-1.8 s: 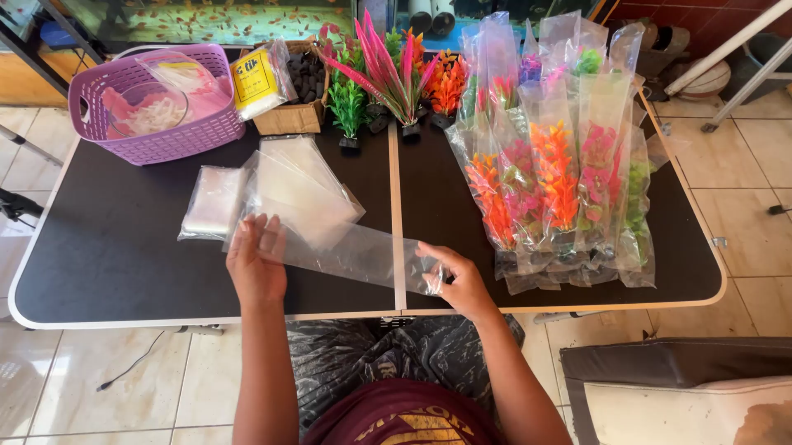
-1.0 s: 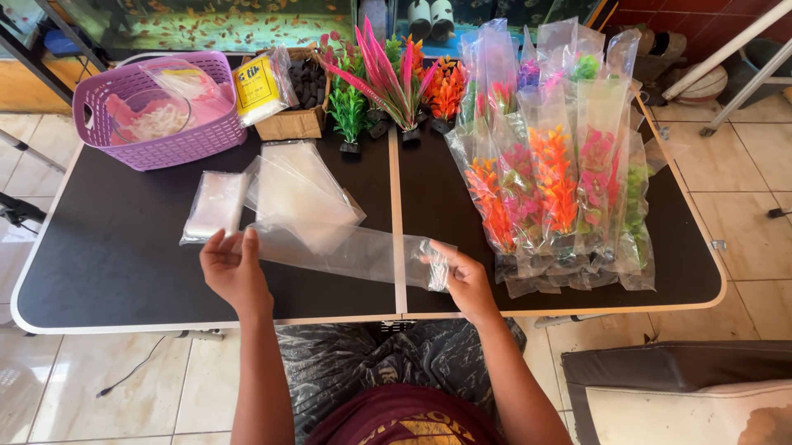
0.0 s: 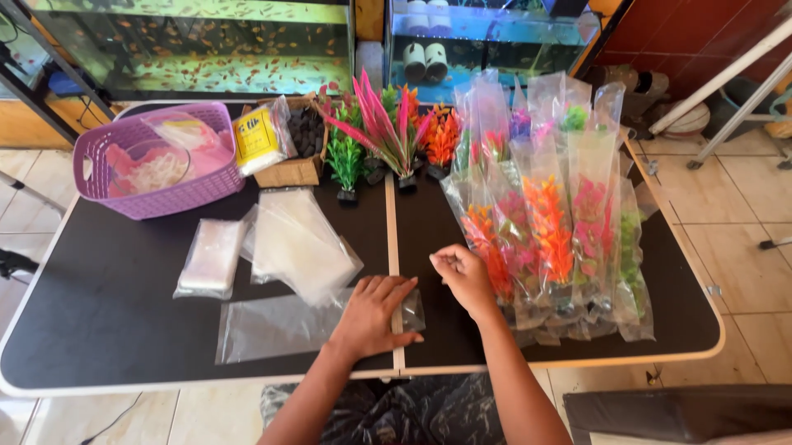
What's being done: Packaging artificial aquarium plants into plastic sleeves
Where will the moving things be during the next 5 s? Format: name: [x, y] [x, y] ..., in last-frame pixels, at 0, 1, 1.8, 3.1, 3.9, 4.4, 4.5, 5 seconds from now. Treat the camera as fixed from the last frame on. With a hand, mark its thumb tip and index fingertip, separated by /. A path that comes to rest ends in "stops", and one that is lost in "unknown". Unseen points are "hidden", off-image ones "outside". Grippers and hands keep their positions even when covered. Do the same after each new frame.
pink and green spiky artificial plant: [392, 136] [386, 138] [424, 220] [419, 251] [409, 247] [411, 257] stops
left hand: [416, 340]/[416, 281] [423, 333]/[414, 277] [402, 270]/[387, 243] [411, 278]/[404, 271] [408, 275]/[404, 274] [411, 274]/[404, 273] [414, 277]/[406, 273] [421, 299]/[396, 266]
right hand: [432, 260]/[432, 256] [407, 185]/[416, 178] [423, 261]/[418, 256] [418, 267]/[428, 236] [419, 269]/[420, 243] [416, 266]/[417, 253] [415, 266]/[416, 254] [443, 251]/[426, 249]

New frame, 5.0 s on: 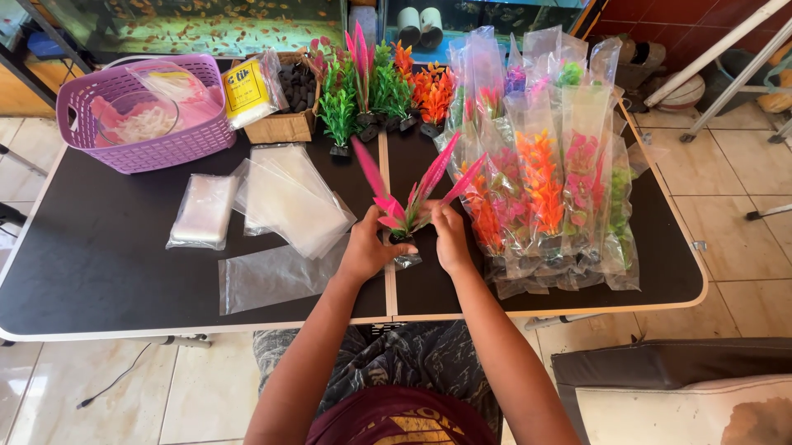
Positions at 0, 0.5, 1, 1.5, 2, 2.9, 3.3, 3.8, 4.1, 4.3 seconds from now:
pink and green spiky artificial plant: [407, 201] [406, 199] [400, 195] [430, 216] [441, 219] [433, 210] [431, 207] [446, 226] stops
left hand: [414, 251]/[390, 219] [401, 239]/[399, 224] [404, 237]/[400, 223] [397, 235]/[410, 215] [396, 227]/[409, 207] [407, 230]/[400, 213] [402, 227]/[394, 211] [415, 244]/[409, 226] [392, 226]/[388, 203] [345, 201]/[359, 184]
right hand: [436, 203]/[419, 204] [415, 225]/[412, 210] [411, 220]/[409, 207] [399, 265]/[411, 198] [396, 241]/[414, 199] [419, 232]/[514, 198] [419, 227]/[482, 241] [432, 213]/[431, 209] [443, 211]/[446, 213] [435, 213]/[445, 214]

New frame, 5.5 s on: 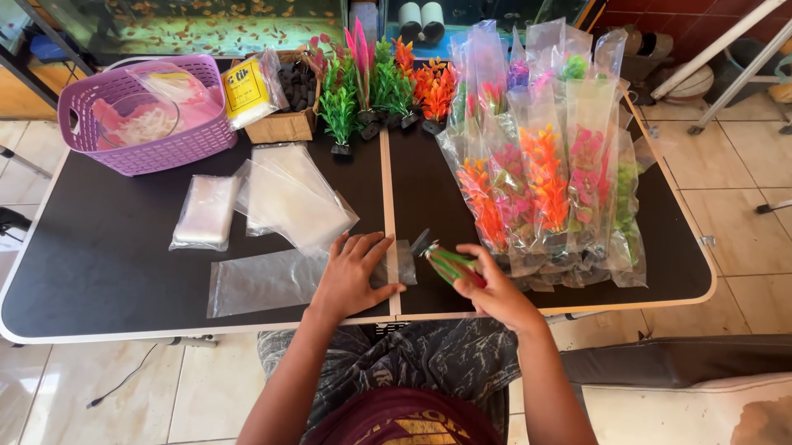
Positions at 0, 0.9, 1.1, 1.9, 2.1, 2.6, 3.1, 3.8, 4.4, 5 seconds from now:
clear plastic sleeve: [309, 274] [309, 278] [315, 278] [315, 281] [312, 282] [315, 283] [313, 283] [318, 286] [327, 285] [336, 286]
pink and green spiky artificial plant: [455, 266] [444, 282] [433, 284] [419, 279] [419, 273] [398, 275] [389, 272] [356, 276] [332, 282] [326, 283]
left hand: [400, 289]/[392, 238] [399, 295]/[399, 250] [407, 301]/[408, 258] [404, 291]/[405, 266] [399, 288]/[400, 261] [405, 297]/[407, 259] [402, 290]/[402, 254] [413, 291]/[409, 256] [420, 299]/[417, 262] [421, 302]/[428, 266]
right hand: [453, 282]/[459, 251] [456, 296]/[441, 271] [442, 291]/[428, 272] [453, 307]/[445, 261] [460, 301]/[449, 247] [448, 282]/[426, 260] [437, 288]/[434, 263] [434, 284]/[432, 265] [423, 286]/[401, 278] [407, 316]/[405, 304]

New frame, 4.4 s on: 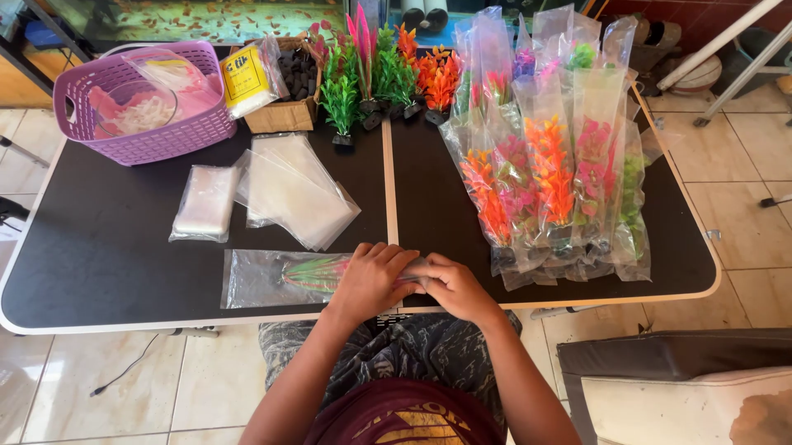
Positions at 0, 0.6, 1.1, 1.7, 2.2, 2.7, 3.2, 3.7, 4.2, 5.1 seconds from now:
clear plastic sleeve: [327, 277] [336, 277] [347, 266] [383, 257] [423, 262] [393, 208] [382, 206] [369, 209] [372, 214] [437, 177]
pink and green spiky artificial plant: [332, 273] [326, 275] [336, 264] [373, 264] [414, 281] [396, 237] [384, 237] [380, 236] [380, 228] [439, 187]
left hand: [420, 291]/[418, 253] [421, 294]/[429, 258] [395, 289]/[385, 229] [378, 291]/[375, 261] [407, 319]/[415, 282] [422, 264]/[403, 237] [376, 215]/[378, 218] [351, 208]/[354, 216] [360, 213]/[357, 198] [399, 255]/[374, 214]
right hand: [423, 277]/[402, 270] [407, 308]/[405, 296] [428, 265]/[418, 254] [457, 222]/[455, 218] [480, 189]/[486, 186] [401, 290]/[409, 241] [393, 309]/[402, 264] [404, 293]/[402, 265] [416, 279]/[424, 250] [462, 247]/[466, 232]

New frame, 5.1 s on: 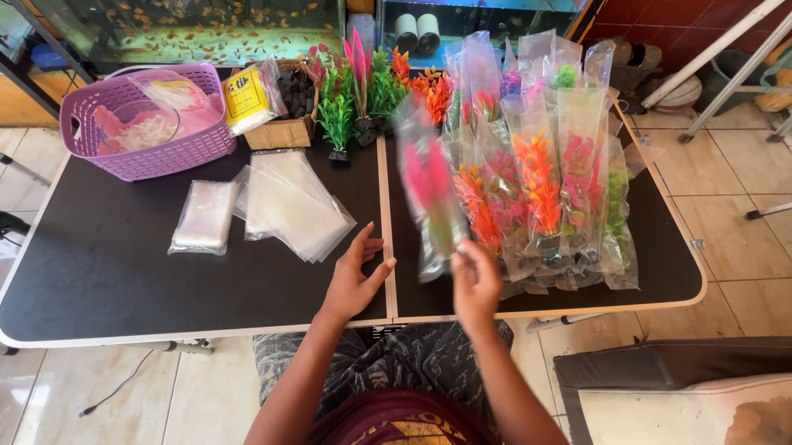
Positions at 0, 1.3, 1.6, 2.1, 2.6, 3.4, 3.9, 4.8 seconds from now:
clear plastic sleeve: [431, 188] [570, 151] stops
pink and green spiky artificial plant: [433, 198] [568, 153] stops
clear plastic sleeve: hidden hidden hidden hidden [313, 209] [400, 214] [398, 213] [401, 232]
left hand: [395, 264]/[371, 224] [397, 268]/[387, 240] [394, 263]/[385, 239] [337, 244]/[329, 233] [338, 248]/[350, 241] [346, 244]/[360, 237] [318, 242]/[328, 230] [397, 260]/[372, 225]
right hand: [456, 256]/[459, 240] [398, 257]/[398, 244] [404, 253]/[402, 243] [406, 253]/[405, 244] [406, 253]/[405, 243] [419, 244]/[427, 242] [420, 243]/[425, 239] [426, 249]/[442, 211]

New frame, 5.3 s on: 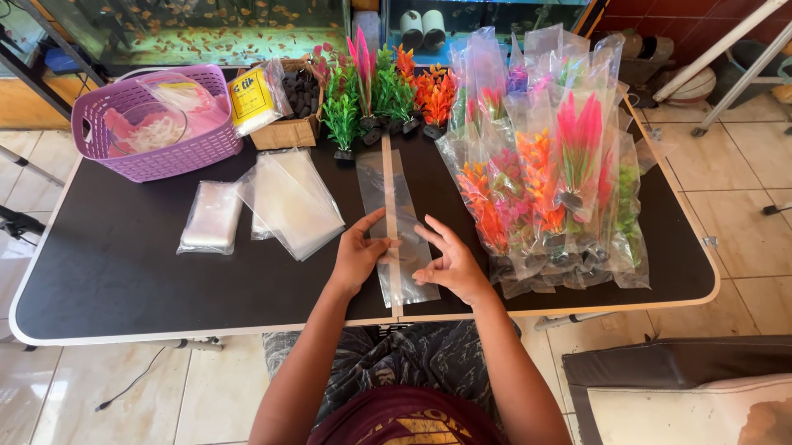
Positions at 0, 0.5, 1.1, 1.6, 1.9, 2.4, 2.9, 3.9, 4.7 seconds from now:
clear plastic sleeve: [395, 227] [397, 216] [399, 212] [386, 246] [383, 258] [425, 240] [424, 231] [400, 202] [401, 198]
left hand: [389, 241]/[384, 211] [417, 302]/[404, 269] [403, 278]/[403, 279] [354, 235]/[348, 246] [328, 213]/[326, 218] [415, 278]/[392, 226] [400, 262]/[389, 221] [408, 262]/[406, 258] [406, 265]/[406, 260]
right hand: [416, 278]/[429, 216] [414, 262]/[426, 222] [426, 247]/[426, 230] [406, 285]/[416, 271] [412, 285]/[411, 275] [444, 233]/[444, 220] [454, 232]/[450, 212] [424, 249]/[430, 232] [429, 257]/[424, 238]

